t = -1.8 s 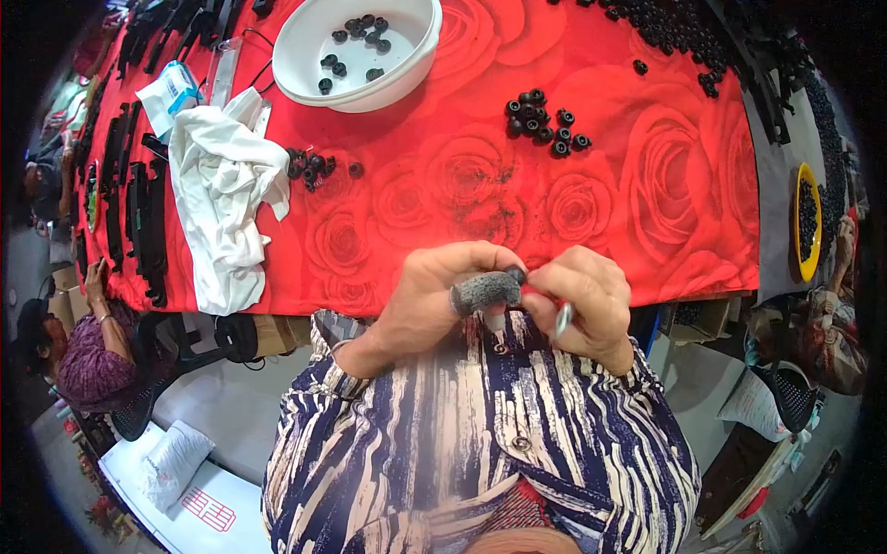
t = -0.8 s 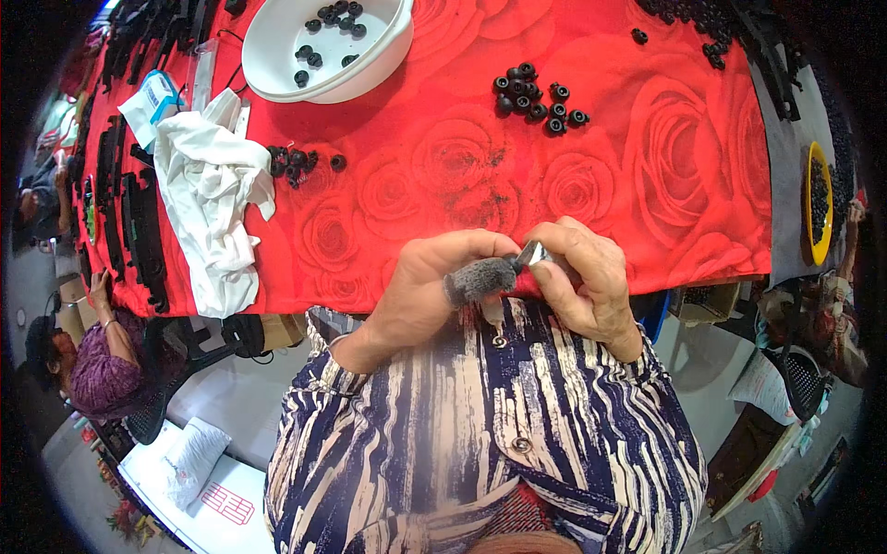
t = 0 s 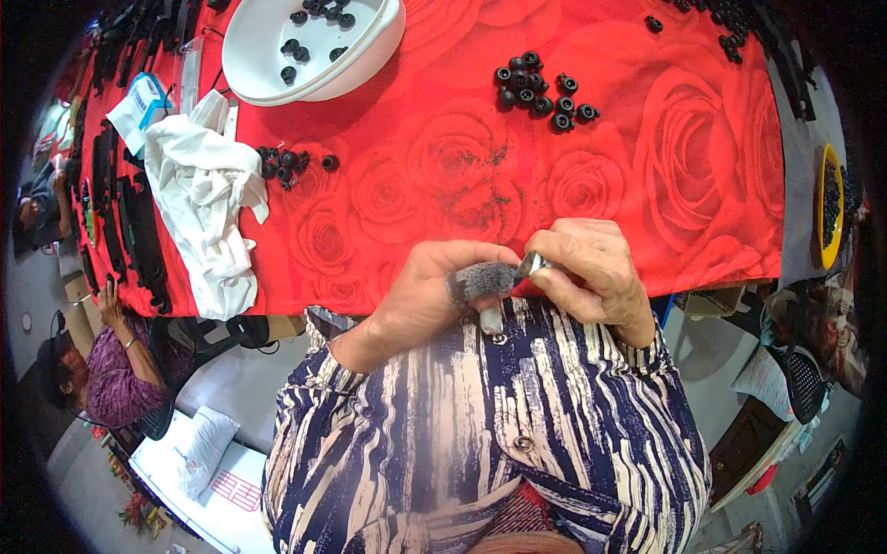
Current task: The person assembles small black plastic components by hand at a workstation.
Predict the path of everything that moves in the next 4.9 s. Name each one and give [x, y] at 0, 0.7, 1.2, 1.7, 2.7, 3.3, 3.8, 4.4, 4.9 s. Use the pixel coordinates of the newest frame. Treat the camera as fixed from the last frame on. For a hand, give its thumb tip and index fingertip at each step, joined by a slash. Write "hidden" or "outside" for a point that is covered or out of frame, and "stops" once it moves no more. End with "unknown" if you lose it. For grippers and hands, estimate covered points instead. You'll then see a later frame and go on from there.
small metal trimming knife: [532, 265] [532, 280] [549, 320] [565, 244] [547, 247] [544, 251] [541, 244] [542, 245] [571, 242]
small round black plastic part: [513, 274] [515, 258] [512, 255] [333, 86] hidden hidden hidden hidden hidden
small round black plastic part: hidden hidden hidden hidden hidden hidden hidden [497, 114] [497, 179]
left hand: [496, 279]/[518, 262] [500, 256]/[521, 272] [494, 253]/[522, 249] [313, 113]/[322, 80] unknown
right hand: [535, 276]/[534, 255] [516, 278]/[520, 238] [517, 281]/[528, 277] [538, 242]/[555, 227] [534, 252]/[545, 232] [532, 252]/[542, 232] [530, 248]/[541, 231] [532, 239]/[541, 230] [534, 226]/[543, 185]

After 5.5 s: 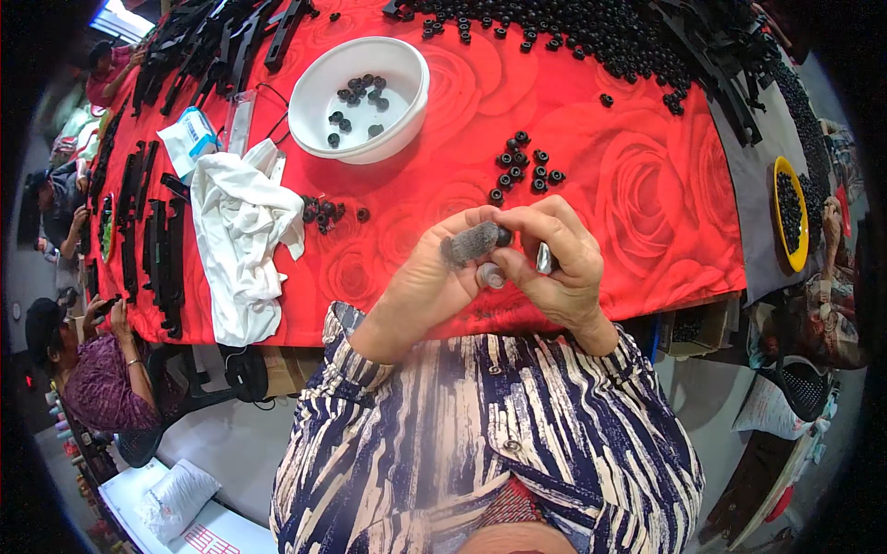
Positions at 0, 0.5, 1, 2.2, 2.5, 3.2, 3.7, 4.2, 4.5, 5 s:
small metal trimming knife: [545, 258] [551, 263] [548, 316] [531, 238] [526, 240] [516, 262] [525, 235] [533, 252] [519, 269] [537, 297]
small round black plastic part: [503, 237] [502, 251] [508, 252] [516, 250] [513, 251] [487, 221] [509, 247] [502, 241] [508, 249] [512, 259]
left hand: [459, 217]/[493, 210] [470, 235]/[501, 236] [484, 253]/[511, 238] [490, 252]/[513, 233] [488, 247]/[512, 237] [468, 214]/[489, 223] [495, 246]/[512, 236] [491, 260]/[505, 236] [497, 263]/[511, 254] [488, 255]/[509, 265]
right hand: [498, 257]/[504, 214] [492, 273]/[496, 232] [510, 287]/[516, 250] [537, 249]/[534, 223] [533, 253]/[528, 229] [522, 274]/[518, 250] [530, 247]/[526, 225] [528, 272]/[527, 238] [512, 278]/[520, 237] [508, 279]/[524, 259]

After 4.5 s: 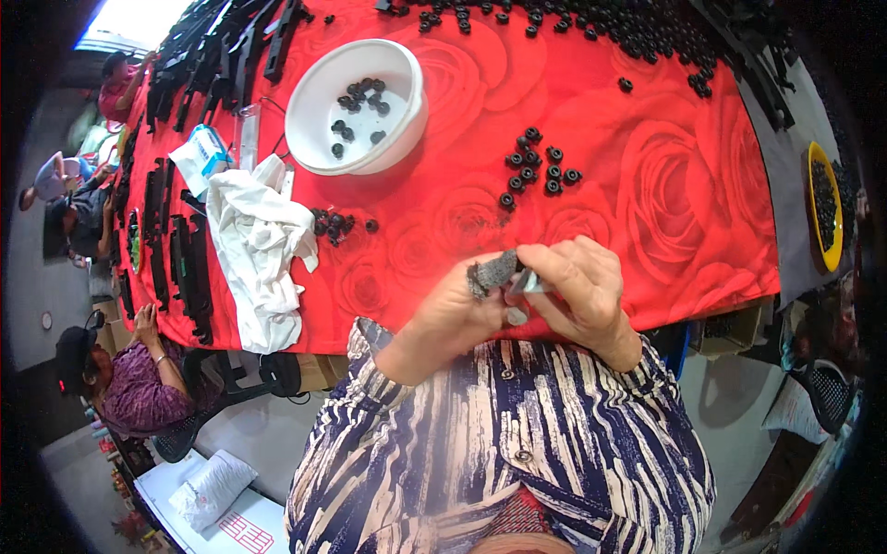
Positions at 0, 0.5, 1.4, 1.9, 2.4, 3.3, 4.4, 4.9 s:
small metal trimming knife: [528, 283] [546, 314] [569, 281] [579, 282] [563, 288] [575, 265] [539, 265] [543, 270]
small round black plastic part: [506, 201] [506, 201] [515, 236] [520, 258] [524, 272] [527, 273] [525, 280] [531, 283]
left hand: [507, 275]/[522, 264] [495, 267]/[518, 277] [508, 203]/[492, 197] [508, 248]/[516, 236] [503, 263]/[526, 261] [508, 283]/[527, 260] [507, 280]/[528, 263] [514, 281]/[533, 265]
right hand: [523, 290]/[526, 250] [518, 292]/[531, 275] [549, 266]/[561, 259] [543, 278]/[552, 247] [521, 291]/[522, 257] [559, 288]/[558, 243] [548, 276]/[541, 251] [551, 278]/[542, 252]

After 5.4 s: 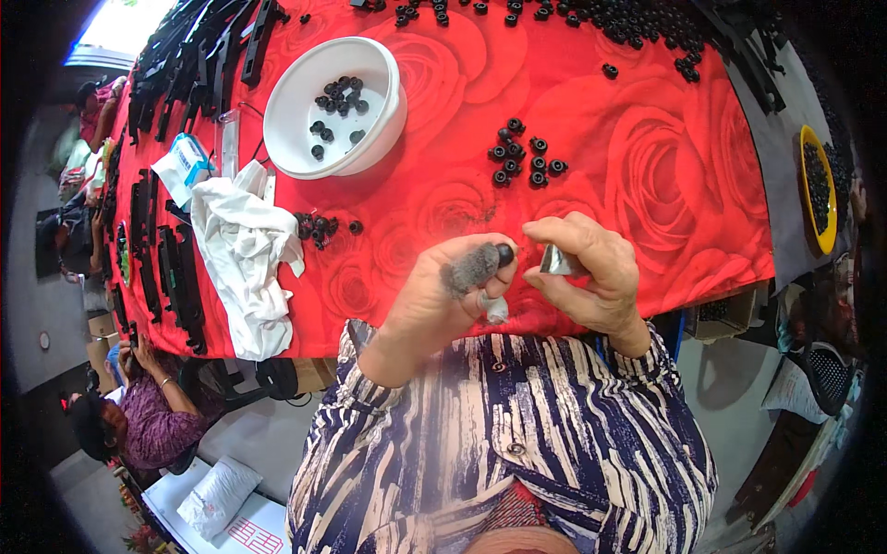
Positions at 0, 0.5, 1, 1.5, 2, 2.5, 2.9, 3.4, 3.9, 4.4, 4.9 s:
small metal trimming knife: [556, 260] [552, 331] [566, 324] [538, 266] [530, 267] [528, 262] [553, 265] [562, 308] [559, 269] [557, 273] [534, 279]
small round black plastic part: [503, 255] [520, 282] [515, 279] [508, 282] [512, 281] [512, 276] [503, 254] [471, 246] hidden hidden hidden
small round black plastic part: [500, 179] [500, 179] [500, 179] [500, 179] [500, 179] [500, 179] [500, 179] [500, 179] [500, 179] [493, 192] [515, 258]
left hand: [482, 254]/[508, 245] [507, 293]/[532, 270] [487, 285]/[509, 261] [493, 290]/[509, 271] [499, 287]/[514, 269] [500, 278]/[514, 262] [483, 255]/[498, 240] [456, 246]/[465, 230] [435, 162]/[431, 147] [507, 198]/[491, 187] [488, 240]/[510, 243]
right hand: [531, 273]/[527, 228] [513, 308]/[523, 275] [525, 301]/[543, 269] [543, 280]/[534, 249] [537, 278]/[531, 252] [535, 274]/[532, 249] [536, 288]/[531, 252] [526, 287]/[537, 276] [540, 262]/[548, 251] [538, 263]/[549, 253] [518, 281]/[520, 247]

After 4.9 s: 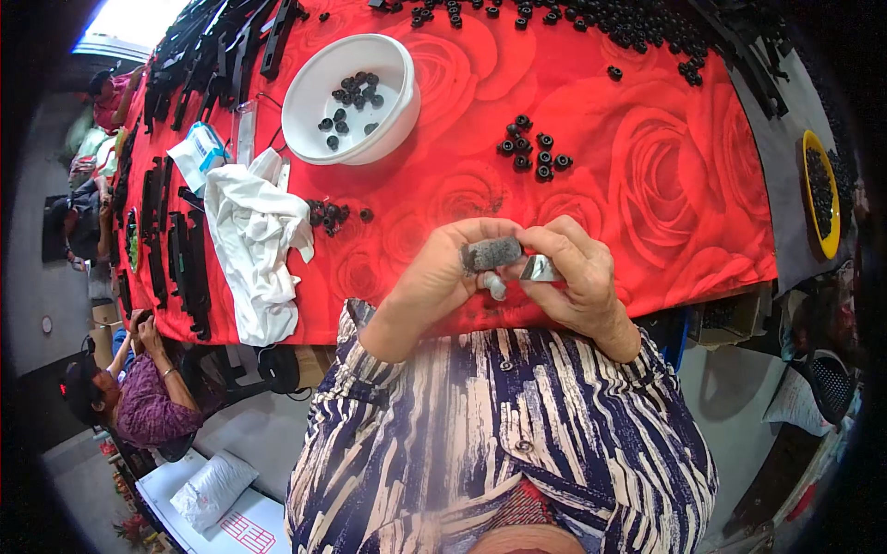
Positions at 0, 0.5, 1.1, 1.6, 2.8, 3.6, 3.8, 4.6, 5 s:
small metal trimming knife: [538, 269] [538, 282] [558, 301] [565, 319] [534, 257] [533, 249] [533, 248] [534, 277] [550, 252]
small round black plastic part: [520, 248] [518, 272] [520, 284] [521, 273] [520, 267] [518, 260] [518, 257] [516, 264] [510, 249]
left hand: [493, 231]/[514, 235] [511, 270]/[523, 261] [500, 279]/[519, 277] [503, 273]/[523, 262] [502, 272]/[517, 255] [503, 263]/[515, 250] [503, 260]/[516, 249] [496, 251]/[512, 247] [490, 247]/[510, 239]
right hand: [522, 272]/[524, 236] [514, 296]/[511, 258] [510, 302]/[513, 268] [517, 298]/[527, 264] [541, 269]/[534, 242] [539, 260]/[533, 238] [539, 260]/[533, 238] [537, 295]/[529, 277] [539, 267]/[534, 235]

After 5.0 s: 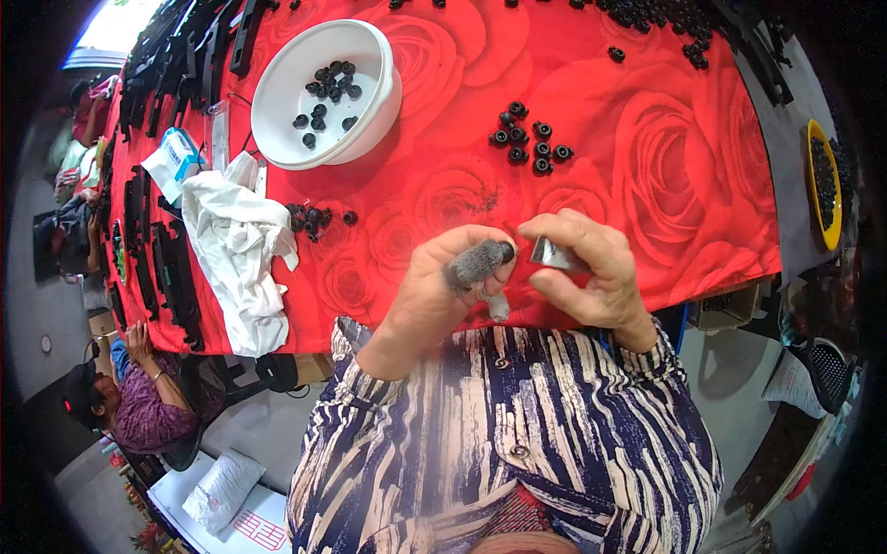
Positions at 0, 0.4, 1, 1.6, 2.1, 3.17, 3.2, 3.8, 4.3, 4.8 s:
small metal trimming knife: [549, 253] [528, 301] [567, 239] [509, 243] [510, 245] [513, 296] [515, 295] [543, 251] [548, 299] [555, 306]
small round black plastic part: [504, 252] [507, 262] [386, 183] [488, 262] [493, 260] [500, 262] [500, 260] [503, 246] [514, 275] [513, 276]
left hand: [484, 249]/[505, 238] [485, 254]/[515, 259] [358, 195]/[386, 171] [465, 260]/[487, 248] [480, 259]/[499, 249] [478, 252]/[504, 254] [476, 253]/[504, 252] [490, 264]/[485, 233] [482, 275]/[497, 258] [498, 297]/[513, 269]
right hand: [537, 269]/[531, 235] [515, 283]/[513, 256] [547, 249]/[552, 221] [517, 258]/[510, 230] [517, 260]/[509, 236] [508, 284]/[499, 249] [508, 285]/[498, 253] [501, 259]/[505, 239] [512, 286]/[508, 266] [510, 297]/[509, 258]

